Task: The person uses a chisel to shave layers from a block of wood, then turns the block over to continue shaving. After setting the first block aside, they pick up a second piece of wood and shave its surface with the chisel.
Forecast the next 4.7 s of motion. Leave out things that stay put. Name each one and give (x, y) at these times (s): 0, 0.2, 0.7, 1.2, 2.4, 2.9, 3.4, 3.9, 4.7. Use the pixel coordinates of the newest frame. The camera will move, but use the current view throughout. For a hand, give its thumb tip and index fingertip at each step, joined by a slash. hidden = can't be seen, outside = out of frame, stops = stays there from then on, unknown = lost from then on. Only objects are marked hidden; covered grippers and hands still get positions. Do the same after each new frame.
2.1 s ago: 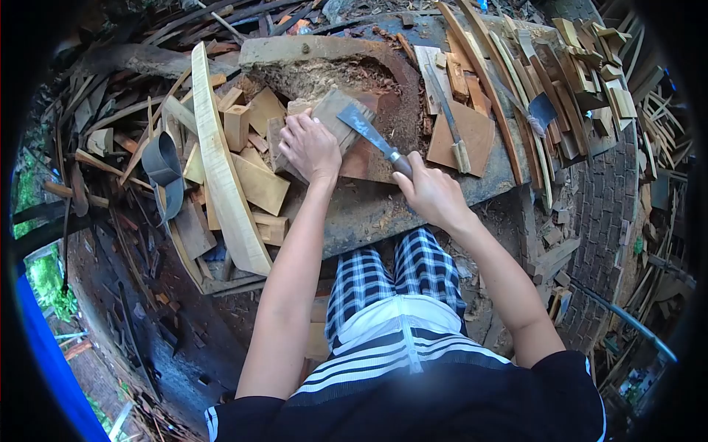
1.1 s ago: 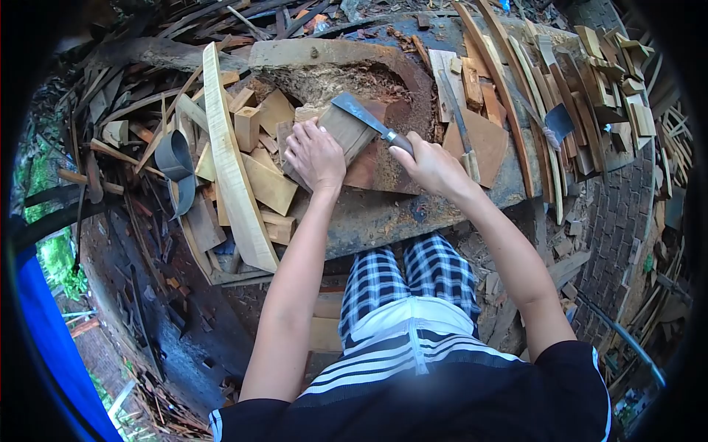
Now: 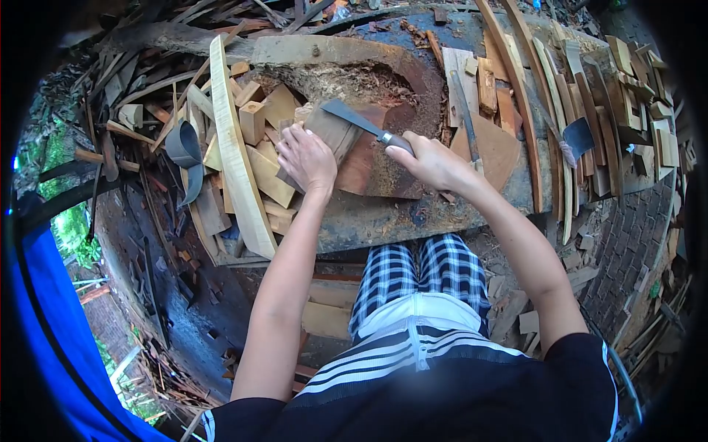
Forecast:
wide-bladed chisel with dark handle: (374, 131) (392, 145) (366, 120) (378, 129) (406, 140) (385, 127) (389, 134) (370, 122) (403, 156)
left hand: (311, 132)/(301, 126) (310, 134)/(300, 129) (311, 133)/(303, 126) (312, 133)/(303, 125) (311, 133)/(302, 127) (309, 131)/(300, 125) (309, 131)/(300, 127) (307, 132)/(298, 128) (333, 114)/(326, 113)
right hand: (394, 151)/(410, 156) (404, 159)/(418, 164) (381, 136)/(399, 148) (394, 144)/(409, 156) (420, 151)/(430, 161) (405, 141)/(420, 154) (408, 146)/(425, 162) (384, 134)/(400, 143) (419, 181)/(414, 148)

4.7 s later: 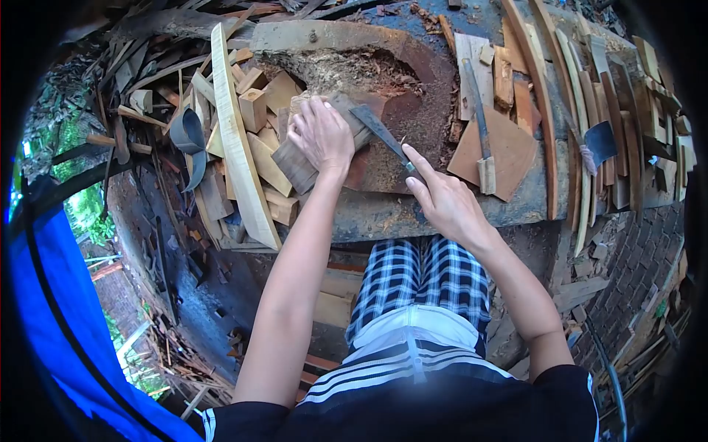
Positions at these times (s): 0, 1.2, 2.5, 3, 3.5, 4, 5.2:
wide-bladed chisel with dark handle: (398, 152) (381, 130) (381, 151) (359, 128) (356, 121) (358, 127) (359, 133)
right hand: (414, 181)/(412, 144) (398, 154)/(389, 121) (406, 188)/(382, 153) (384, 166)/(358, 132) (381, 160)/(357, 127) (378, 162)/(355, 128) (378, 166)/(357, 132)

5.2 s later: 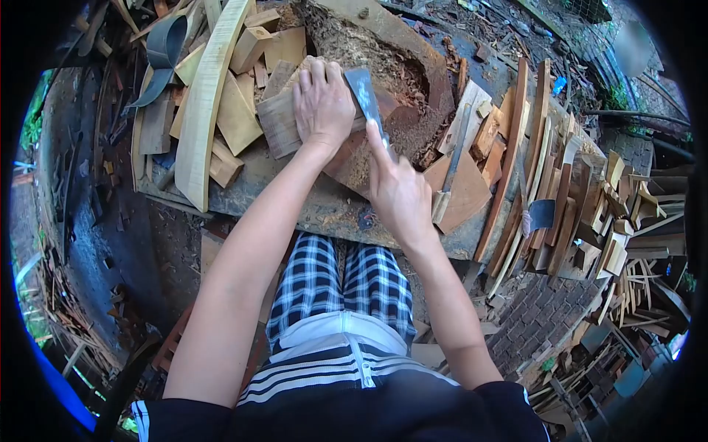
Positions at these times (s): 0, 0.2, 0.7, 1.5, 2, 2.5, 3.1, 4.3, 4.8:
wide-bladed chisel with dark handle: (376, 124) (373, 110) (406, 150) (395, 158) (396, 170) (397, 162) (395, 142) (391, 135) (389, 133)
grey-brown wood block: (311, 113) (311, 111) (323, 107) (326, 104) (327, 103) (327, 104) (327, 104) (323, 102) (322, 100)
left hand: (341, 81)/(333, 71) (341, 80)/(333, 70) (346, 83)/(337, 72) (360, 78)/(347, 70) (360, 76)/(347, 69) (359, 77)/(347, 71) (358, 77)/(347, 70) (356, 74)/(342, 67) (353, 71)/(340, 65)
right hand: (377, 162)/(376, 122) (374, 149)/(373, 111) (408, 168)/(405, 145) (402, 183)/(395, 170) (406, 185)/(400, 176) (407, 179)/(399, 172) (399, 157)/(396, 150) (397, 155)/(395, 149) (393, 146)/(392, 146)

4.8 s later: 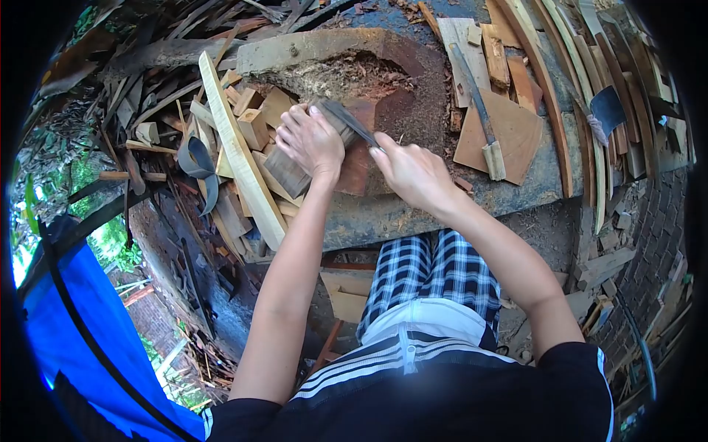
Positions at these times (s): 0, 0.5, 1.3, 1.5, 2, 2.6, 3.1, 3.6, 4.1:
wide-bladed chisel with dark handle: (371, 140) (365, 137) (395, 159) (390, 151) (371, 132) (374, 138) (368, 132) (380, 146) (362, 137)
right hand: (378, 151)/(386, 146) (376, 151)/(385, 145) (408, 168)/(410, 165) (403, 162)/(406, 162) (380, 145)/(389, 146) (385, 149)/(395, 151) (377, 145)/(388, 146) (386, 159)/(397, 151) (372, 158)/(382, 141)

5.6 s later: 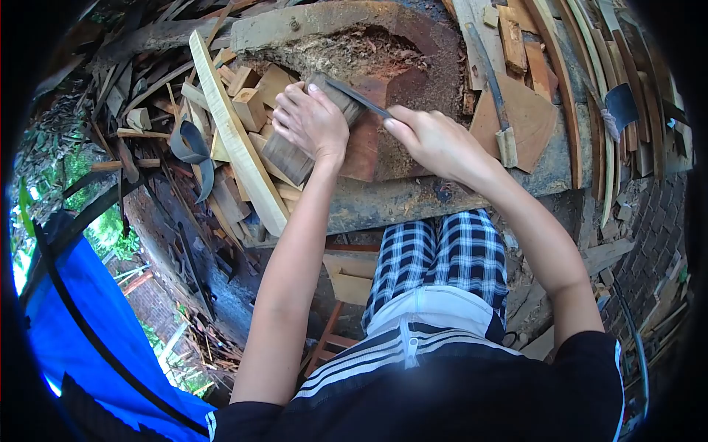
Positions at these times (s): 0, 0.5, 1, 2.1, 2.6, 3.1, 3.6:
wide-bladed chisel with dark handle: (382, 113) (377, 115) (410, 141) (400, 140) (378, 117) (393, 133) (363, 108)
right hand: (390, 121)/(397, 127) (387, 123)/(394, 125) (421, 153)/(422, 150) (411, 152)/(418, 153) (389, 135)/(398, 123) (396, 151)/(411, 140) (371, 127)/(385, 116)

